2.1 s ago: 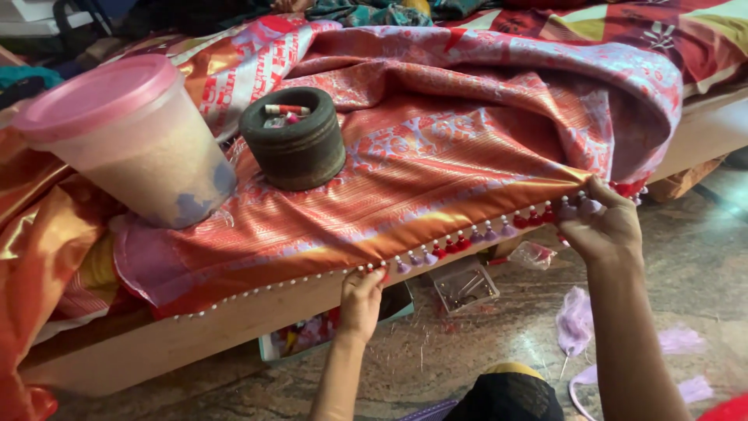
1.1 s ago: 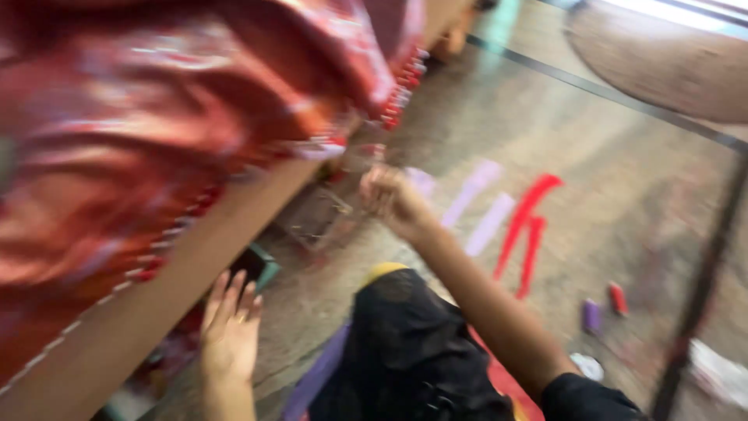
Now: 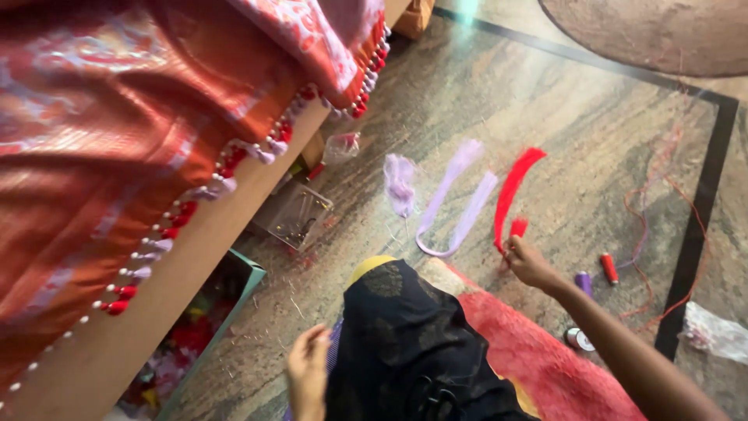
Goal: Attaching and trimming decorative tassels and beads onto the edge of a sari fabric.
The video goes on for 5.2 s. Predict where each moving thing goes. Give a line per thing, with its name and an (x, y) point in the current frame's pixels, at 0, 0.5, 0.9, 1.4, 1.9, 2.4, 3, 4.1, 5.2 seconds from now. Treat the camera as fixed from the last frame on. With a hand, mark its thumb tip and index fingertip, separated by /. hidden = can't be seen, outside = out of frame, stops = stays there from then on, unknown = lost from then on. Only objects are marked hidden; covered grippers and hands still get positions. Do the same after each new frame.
bright red thread bundle: (508, 210) (445, 286) (343, 334) (331, 362) outside outside outside outside outside
metal sewing needle: hidden hidden hidden hidden hidden hidden hidden (237, 382) (239, 404)
left hand: (323, 338)/(323, 327) (454, 319)/(449, 306) (249, 386)/(239, 381) outside (357, 359)/(354, 358) (341, 393)/(334, 386) (290, 407)/(289, 399) (234, 402)/(233, 391) (228, 417)/(230, 410)
right hand: (504, 250)/(506, 252) (451, 272)/(457, 271) (437, 263)/(434, 268) (403, 269)/(400, 268) (371, 357)/(369, 353) (352, 376)/(350, 375) outside (255, 377)/(259, 373) (256, 394)/(267, 392)

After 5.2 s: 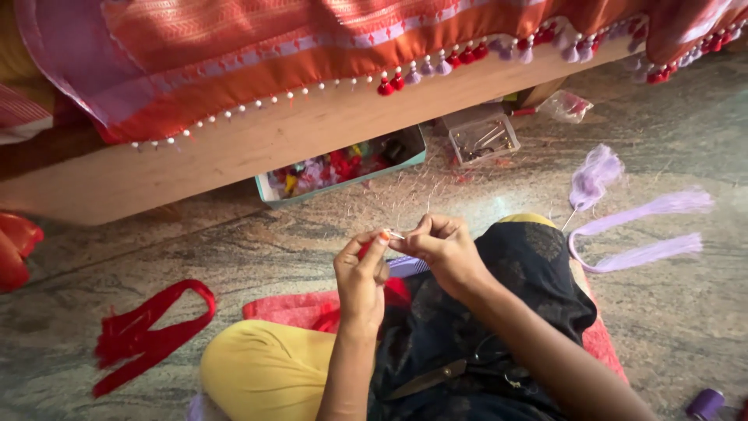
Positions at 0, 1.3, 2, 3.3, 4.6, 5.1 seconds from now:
bright red thread bundle: (394, 290) (395, 295) hidden (412, 244) (409, 245) (432, 218)
metal sewing needle: (396, 235) (405, 260) (424, 292) (423, 249) (417, 237) (460, 167)
left hand: (381, 238)/(383, 234) (392, 242)/(398, 241) (422, 283)/(405, 257) (414, 243)/(410, 245) (398, 231)/(401, 231) (404, 319)/(401, 322)
right hand: (411, 238)/(422, 244) (410, 248)/(409, 240) (416, 255)/(413, 260) (430, 255)/(428, 248) (419, 242)/(417, 233) (469, 172)/(466, 171)

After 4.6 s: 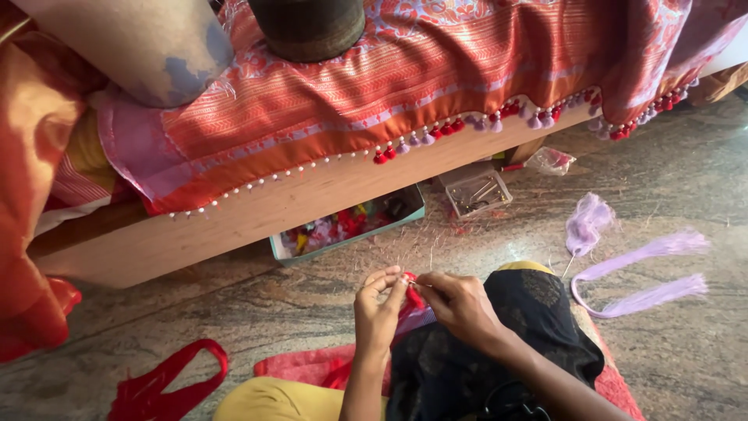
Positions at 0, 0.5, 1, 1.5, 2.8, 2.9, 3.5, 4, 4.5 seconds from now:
bright red thread bundle: (413, 292) (432, 266) (455, 177) (469, 196) (302, 353) (315, 349) (538, 248) (580, 205) (500, 305)
metal sewing needle: (420, 284) (454, 215) (472, 124) (472, 114) hidden hidden (523, 226) (559, 190) (445, 325)
purple plastic comb: (416, 319) (416, 319) (416, 319) (416, 319) (409, 321) (410, 326) (458, 316) (515, 305) (559, 238)
left hand: (401, 279)/(404, 279) (413, 369)/(409, 372) (428, 285)/(434, 290) (466, 266)/(473, 266) (283, 349)/(289, 338) (310, 324)/(317, 314) (513, 241)/(522, 241) (558, 203)/(568, 206) (446, 339)/(451, 342)
right hand: (421, 289)/(419, 281) (463, 219)/(460, 219) (491, 132)/(488, 126) (493, 116)/(497, 116) (433, 310)/(430, 304) (434, 310)/(431, 306) (419, 305)/(422, 301) (545, 325)/(548, 320) (551, 289)/(554, 281)

